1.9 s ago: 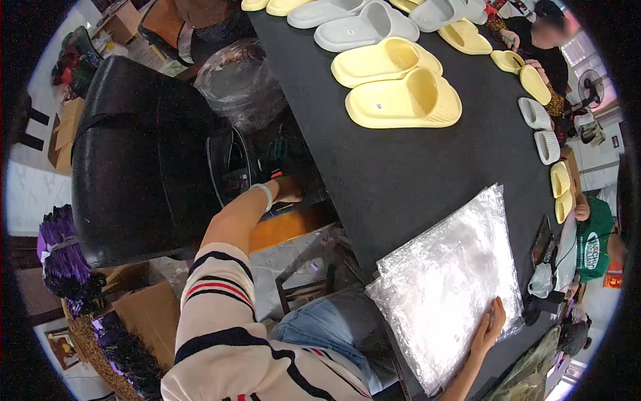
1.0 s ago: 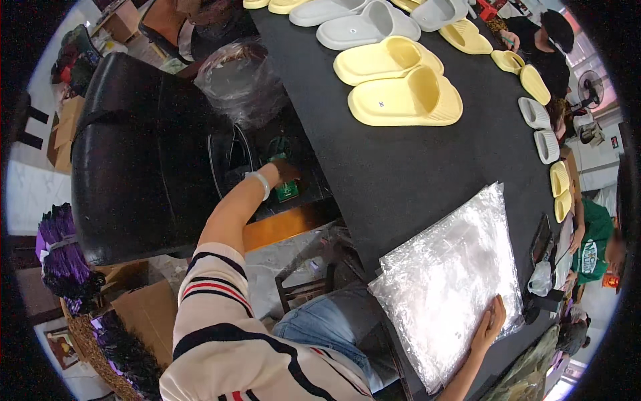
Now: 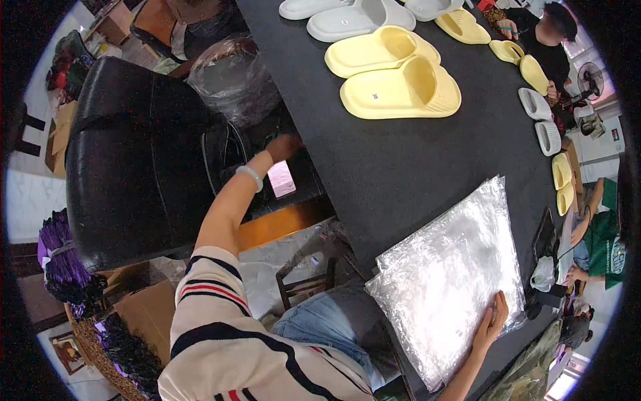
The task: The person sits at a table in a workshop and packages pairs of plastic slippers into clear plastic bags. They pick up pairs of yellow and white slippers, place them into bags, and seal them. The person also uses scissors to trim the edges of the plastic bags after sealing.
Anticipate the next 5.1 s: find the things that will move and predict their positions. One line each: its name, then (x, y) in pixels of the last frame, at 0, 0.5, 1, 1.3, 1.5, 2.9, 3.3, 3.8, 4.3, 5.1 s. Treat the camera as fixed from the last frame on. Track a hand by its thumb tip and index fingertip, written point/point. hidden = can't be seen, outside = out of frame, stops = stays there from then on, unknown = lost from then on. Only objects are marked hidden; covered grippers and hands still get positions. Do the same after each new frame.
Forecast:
clear plastic bag: hidden hidden hidden hidden hidden (515, 388) (513, 392) (522, 358) (473, 336) (466, 305)
pair of yellow slippers: hidden hidden hidden hidden hidden (521, 385) (514, 389) (499, 360) (457, 333) (464, 301)
left hand: (300, 147)/(302, 146) (246, 80)/(257, 80) (527, 205)/(554, 184) (515, 332)/(546, 315) (487, 331)/(518, 315) (467, 322)/(479, 319) (469, 321)/(480, 317) (502, 300)/(500, 299) (525, 251)/(522, 281) (505, 262)/(510, 238)
right hand: (491, 310)/(498, 296) (490, 310)/(497, 296) (485, 308)/(495, 295) (483, 313)/(505, 304) (477, 323)/(511, 314) outside outside (533, 400)/(539, 400) (535, 383)/(529, 393) (511, 352)/(493, 355)

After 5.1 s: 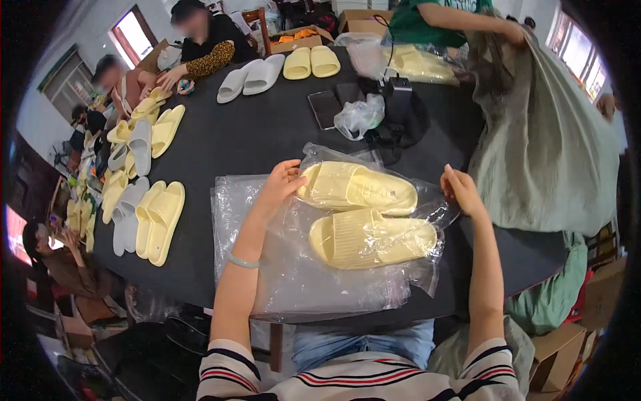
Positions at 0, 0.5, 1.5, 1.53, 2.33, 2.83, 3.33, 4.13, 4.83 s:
clear plastic bag: (373, 213) (345, 237) (356, 230) (356, 230) (357, 231) (357, 231) (356, 231) (357, 231) (350, 239)
pair of yellow slippers: (367, 215) (343, 232) (345, 234) (345, 235) (338, 234) (339, 234) (340, 234) (339, 234) (341, 241)
left hand: (305, 179)/(297, 162) (262, 174)/(273, 158) (264, 167)/(267, 161) (264, 167)/(267, 160) (266, 168)/(269, 162) (266, 168)/(269, 163) (266, 168)/(270, 163) (266, 167)/(269, 163) (251, 167)/(252, 152)
right hand: (447, 165)/(446, 189) (446, 199)/(441, 216) (441, 194)/(444, 191) (432, 196)/(434, 193) (376, 223)/(371, 204) (378, 223)/(378, 201) (379, 222)/(381, 198) (383, 222)/(383, 198) (385, 229)/(378, 212)

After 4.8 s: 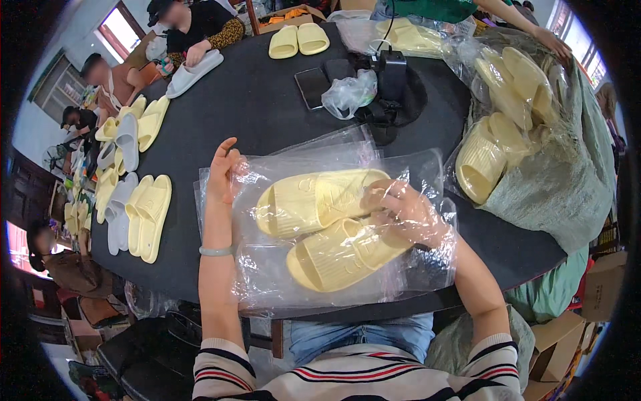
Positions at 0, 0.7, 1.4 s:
clear plastic bag: (343, 226) (340, 221) (319, 209)
left hand: (234, 154)/(234, 139) (246, 150)/(247, 141) (244, 144)/(245, 135)
right hand: (379, 217)/(371, 200) (374, 241)/(357, 212) (349, 222)/(334, 199)

